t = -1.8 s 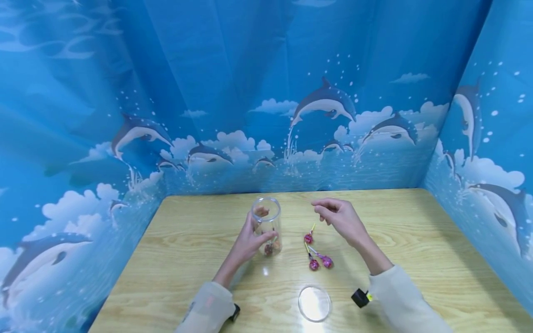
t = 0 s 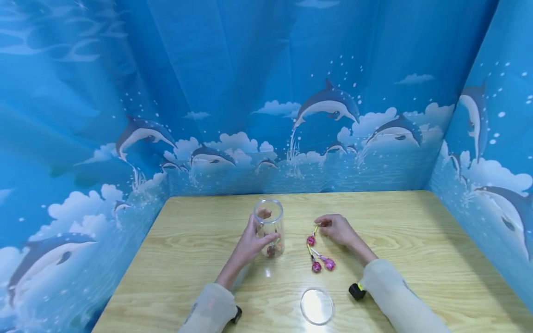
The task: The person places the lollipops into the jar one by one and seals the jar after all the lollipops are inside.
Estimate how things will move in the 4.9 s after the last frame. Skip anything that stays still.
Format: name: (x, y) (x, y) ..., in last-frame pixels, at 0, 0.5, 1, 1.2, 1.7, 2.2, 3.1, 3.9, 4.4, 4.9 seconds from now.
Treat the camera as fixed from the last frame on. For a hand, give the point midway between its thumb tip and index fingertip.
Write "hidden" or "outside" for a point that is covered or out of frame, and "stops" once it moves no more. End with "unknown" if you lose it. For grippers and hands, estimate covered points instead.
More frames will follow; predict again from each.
red lollipop: (311, 240) (312, 240) (308, 230) (311, 225) (324, 218) (328, 206) (296, 200) (274, 201) (270, 204) (269, 213)
right hand: (317, 228) (315, 232) (318, 229) (323, 226) (337, 219) (341, 208) (310, 200) (287, 199) (282, 199) (274, 203)

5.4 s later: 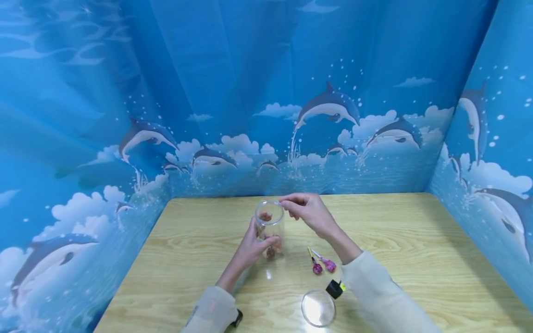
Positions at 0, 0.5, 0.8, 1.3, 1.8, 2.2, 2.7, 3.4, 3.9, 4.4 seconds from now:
red lollipop: (275, 231) (279, 247) stops
pink-purple lollipop: (329, 265) (329, 265) (329, 265) (329, 265) (329, 265) (329, 265) (331, 265) (331, 263) (334, 260) (338, 240)
right hand: (280, 202) (305, 209) (316, 217) (324, 230) (322, 248) (319, 255) (321, 256) (339, 258) (346, 255) (352, 240)

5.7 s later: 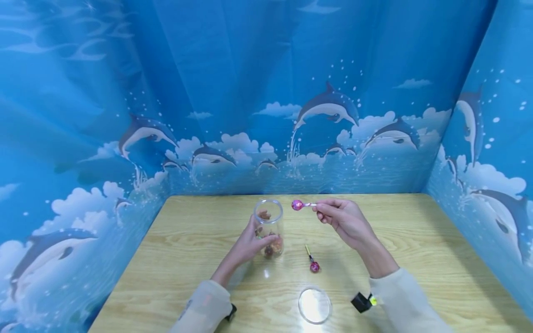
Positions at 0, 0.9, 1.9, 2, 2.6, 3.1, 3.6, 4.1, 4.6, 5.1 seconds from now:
pink-purple lollipop: (299, 204) (271, 204) (270, 212) (273, 219) hidden hidden hidden hidden hidden hidden
right hand: (314, 204) (286, 203) (275, 200) (275, 200) (293, 203) (305, 214) (311, 226) (310, 237) (306, 246) (309, 251)

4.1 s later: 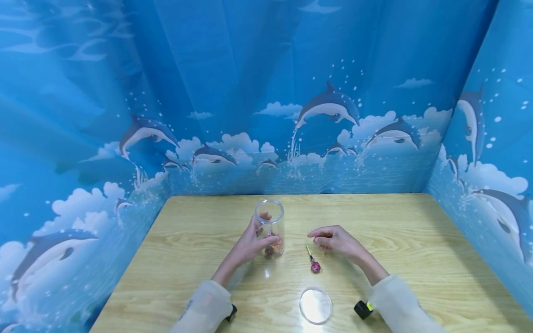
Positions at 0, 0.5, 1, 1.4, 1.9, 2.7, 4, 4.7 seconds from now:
dark magenta lollipop with yellow stick: (315, 265) (315, 265) (316, 265) (317, 267) (318, 268) (322, 258) (313, 213) (286, 200)
right hand: (311, 237) (307, 246) (310, 251) (321, 256) (329, 263) (337, 256) (328, 213) (302, 201)

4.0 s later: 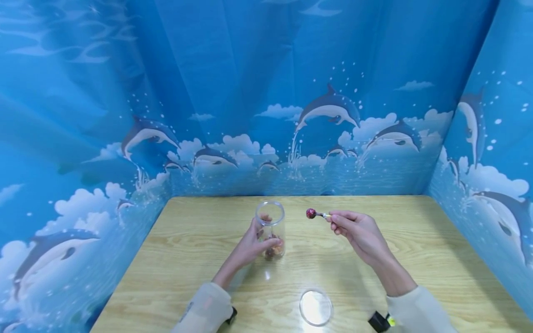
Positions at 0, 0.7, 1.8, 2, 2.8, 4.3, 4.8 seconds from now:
dark magenta lollipop with yellow stick: (313, 214) (287, 201) (274, 209) (273, 211) hidden hidden hidden
right hand: (328, 214) (303, 202) (283, 203) (281, 203) (281, 202) (317, 257) (321, 279)

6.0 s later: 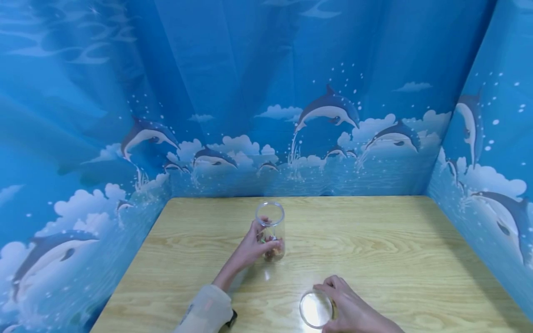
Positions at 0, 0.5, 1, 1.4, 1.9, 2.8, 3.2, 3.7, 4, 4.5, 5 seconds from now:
round clear jar lid: (316, 309) (318, 293) (316, 249) (312, 229) (302, 213) (292, 204) (280, 202) (273, 205) (270, 211) stops
right hand: (317, 309) (319, 292) (316, 248) (312, 226) (302, 212) (287, 204) (278, 201) (272, 204) (268, 209) (268, 213) (267, 213)

